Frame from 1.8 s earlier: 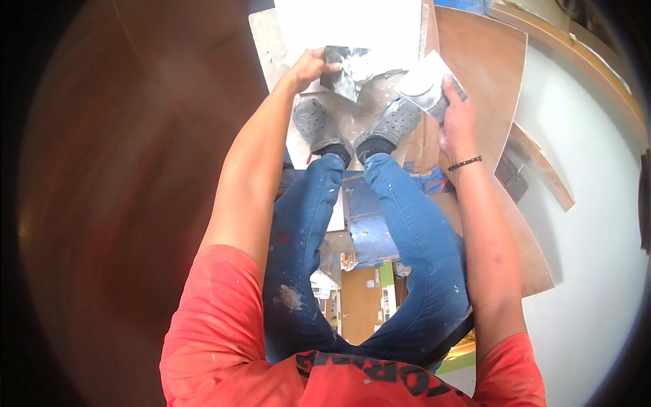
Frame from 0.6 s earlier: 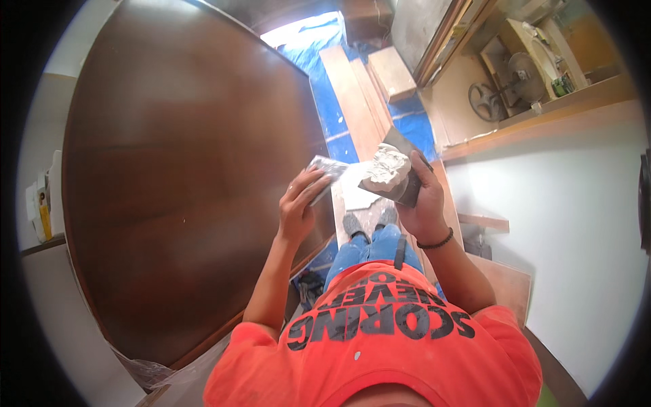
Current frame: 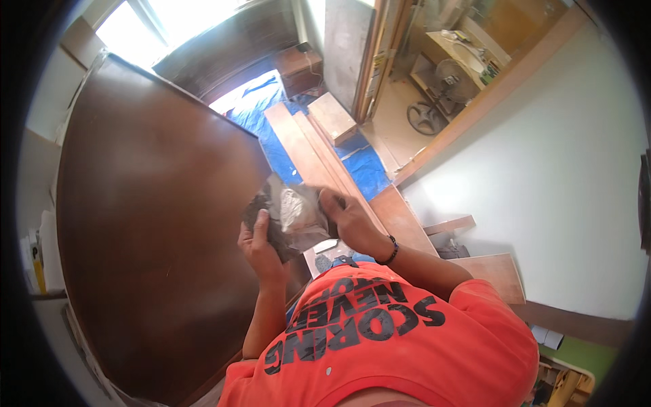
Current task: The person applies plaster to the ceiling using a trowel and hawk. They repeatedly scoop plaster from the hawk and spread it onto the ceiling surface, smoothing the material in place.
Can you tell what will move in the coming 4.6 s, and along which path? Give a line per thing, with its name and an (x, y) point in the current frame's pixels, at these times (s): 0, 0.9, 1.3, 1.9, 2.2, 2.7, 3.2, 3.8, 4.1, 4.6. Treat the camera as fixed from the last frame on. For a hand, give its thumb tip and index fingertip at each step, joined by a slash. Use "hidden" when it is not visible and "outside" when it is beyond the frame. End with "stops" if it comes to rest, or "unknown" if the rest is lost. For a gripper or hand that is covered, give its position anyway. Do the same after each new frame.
flat metal plastering blade: (277, 214) (303, 185) (148, 89) hidden hidden hidden hidden hidden hidden hidden
metal hawk plate with plaster: (305, 211) (336, 172) (387, 156) (421, 161) (428, 158) (448, 175) (460, 176) (495, 211) (498, 242) (503, 243)
left hand: (262, 212)/(262, 200) (292, 200)/(291, 184) (146, 122)/(140, 113) unknown
right hand: (323, 192)/(309, 198) (366, 149)/(340, 148) (414, 147)/(393, 142) (443, 159)/(427, 147) (449, 160)/(436, 148) (469, 177)/(458, 165) (480, 182)/(471, 168) (508, 224)/(504, 209) (499, 247)/(501, 243) (500, 247)/(504, 245)

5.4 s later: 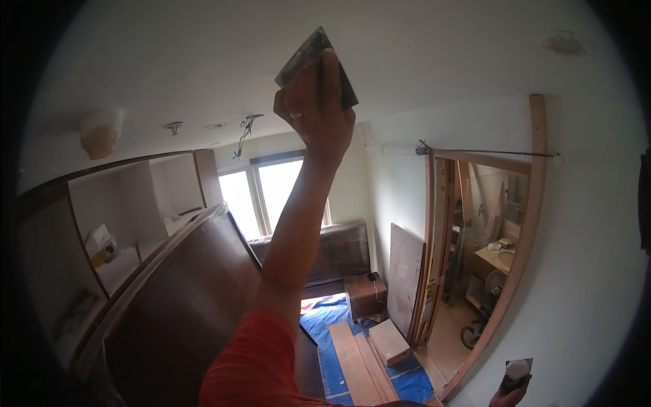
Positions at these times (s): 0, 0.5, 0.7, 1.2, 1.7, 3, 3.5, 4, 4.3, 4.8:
flat metal plastering blade: (315, 69) (317, 51) (323, 46) (288, 55) (254, 35) (319, 135) (102, 107) (112, 98) (124, 91) (124, 81)
metal hawk plate with plaster: (518, 373) (523, 389) (526, 390) (521, 391) (521, 377) (499, 354) (461, 335) (447, 336) (458, 340) (488, 338)
left hand: (324, 85)/(324, 54) (328, 58)/(338, 28) (339, 59)/(343, 30) (307, 56)/(271, 50) (251, 44)/(250, 29) (294, 141)/(306, 132) (98, 112)/(94, 97) (110, 94)/(106, 83) (122, 81)/(116, 73) (129, 74)/(119, 67)
right hand: (513, 376)/(520, 373) (532, 393)/(528, 383) (534, 394)/(531, 384) (530, 394)/(528, 386) (519, 381)/(526, 378) (508, 355)/(502, 348) (469, 337)/(462, 332) (460, 334)/(450, 329) (470, 339)/(463, 333) (504, 340)/(496, 332)

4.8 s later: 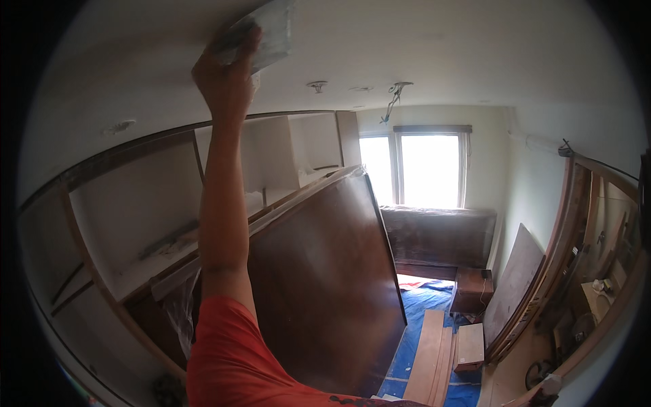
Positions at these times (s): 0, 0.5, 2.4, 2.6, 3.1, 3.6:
flat metal plastering blade: (259, 37) (295, 11) hidden hidden outside (300, 22)
metal hawk plate with plaster: (550, 386) (558, 391) (557, 384) (556, 382) (553, 375) (548, 368)
left hand: (264, 30)/(250, 25) (290, 16)/(279, 10) outside outside outside (308, 25)/outside
right hand: (558, 396)/(559, 383) (563, 402)/(568, 387) (565, 393)/(567, 380) (564, 390)/(565, 377) (559, 385)/(559, 374) (556, 376)/(555, 365)

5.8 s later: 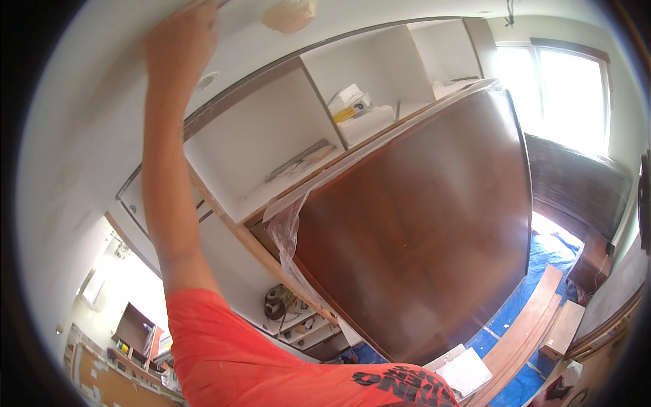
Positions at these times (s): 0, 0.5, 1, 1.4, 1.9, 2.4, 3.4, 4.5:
flat metal plastering blade: (217, 4) (222, 3) (228, 1) (232, 0) outside outside outside outside
left hand: (214, 9)/outside (216, 9)/outside (208, 10)/(215, 1) (226, 13)/(233, 0) outside outside outside outside

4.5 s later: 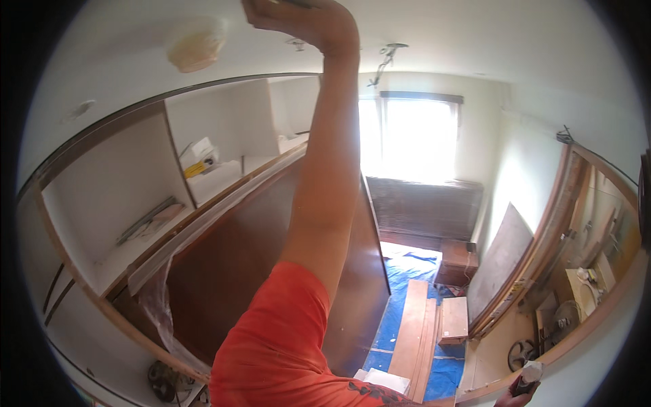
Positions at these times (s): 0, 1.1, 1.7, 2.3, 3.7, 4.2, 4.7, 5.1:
flat metal plastering blade: (285, 3) (252, 11) (282, 4) hidden hidden hidden hidden (401, 33)
metal hawk plate with plaster: (530, 374) (535, 379) (534, 392) (529, 376) (505, 376) (501, 378) stops
left hand: outside (280, 31)/(257, 21) outside outside (374, 12)/(385, 2) outside (378, 0)/outside (386, 30)/(395, 23)
right hand: (528, 376)/(534, 373) (532, 382)/(540, 380) (537, 397)/(539, 390) (536, 382)/(536, 371) (516, 383)/(513, 376) (512, 384)/(508, 378) stops

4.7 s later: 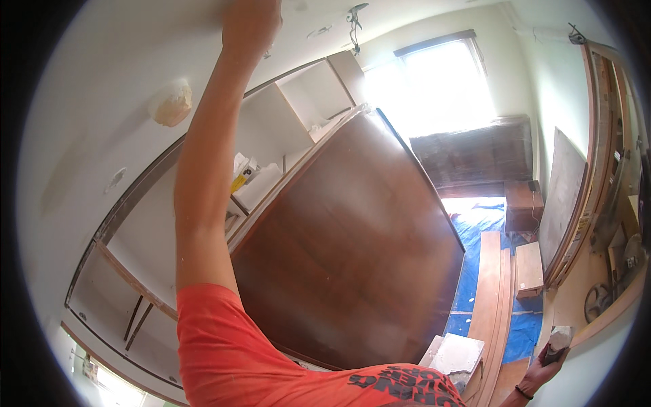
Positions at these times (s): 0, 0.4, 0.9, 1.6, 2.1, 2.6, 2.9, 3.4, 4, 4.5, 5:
flat metal plastering blade: hidden (307, 10) (373, 203) (401, 324) (385, 309) (321, 282) (254, 246) (126, 148) (123, 151) (123, 149) hidden
metal hawk plate with plaster: (558, 341) (557, 339) (555, 344) (537, 324) (493, 278) (477, 248) (473, 251) (478, 263) (480, 258) (481, 259) (474, 259)
left hand: outside (290, 17)/(298, 5) (281, 5)/outside (404, 311)/(403, 310) (386, 304)/(385, 301) (383, 291)/(380, 286) (335, 266)/(331, 259) (124, 144)/(118, 140) (120, 140)/(116, 135) stops
right hand: (569, 350)/(567, 341) (569, 345)/(565, 336) (567, 351)/(564, 342) (537, 330)/(544, 318) (508, 281)/(496, 274) (491, 250)/(482, 245) (484, 253)/(476, 247) (490, 263)/(480, 255) (493, 262)/(485, 252) (480, 267)/(482, 256) (469, 267)/(474, 254)

